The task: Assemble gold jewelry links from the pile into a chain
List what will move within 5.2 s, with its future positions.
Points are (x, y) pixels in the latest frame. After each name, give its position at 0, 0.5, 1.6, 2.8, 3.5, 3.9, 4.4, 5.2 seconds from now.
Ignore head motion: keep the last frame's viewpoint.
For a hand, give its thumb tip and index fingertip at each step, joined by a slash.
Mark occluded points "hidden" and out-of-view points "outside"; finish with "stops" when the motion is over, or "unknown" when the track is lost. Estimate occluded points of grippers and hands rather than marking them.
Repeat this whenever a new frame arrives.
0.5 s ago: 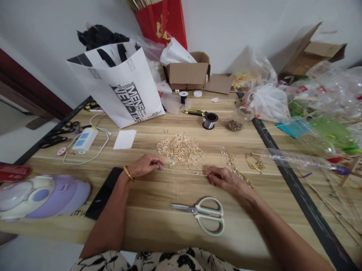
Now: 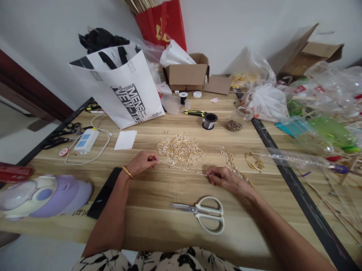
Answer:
thin gold link chain strand: (182, 169) (171, 166) (135, 147) (175, 165) (175, 171) (176, 173) (177, 172) (180, 170)
left hand: (160, 162)/(157, 165) (149, 147)/(149, 150) (120, 137)/(123, 140) (176, 167)/(172, 173) (178, 170)/(172, 173) (179, 171)/(174, 174) (176, 177)/(176, 172) (180, 174)/(177, 175)
right hand: (210, 176)/(211, 181) (194, 187)/(192, 190) (169, 190)/(162, 169) (175, 170)/(177, 170) (175, 176)/(176, 178) (175, 175)/(176, 178) (177, 170)/(178, 172) (182, 167)/(184, 166)

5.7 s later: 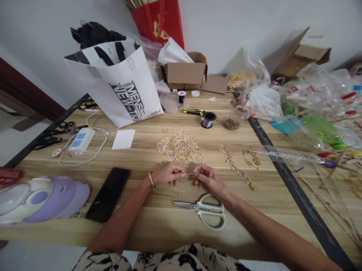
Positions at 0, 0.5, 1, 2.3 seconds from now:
white-handled scissors: (201, 209) (201, 209) (201, 209) (214, 191)
right hand: (193, 174)/(195, 175) (192, 187)/(188, 189) (197, 192)/(196, 193) (219, 202)/(210, 186)

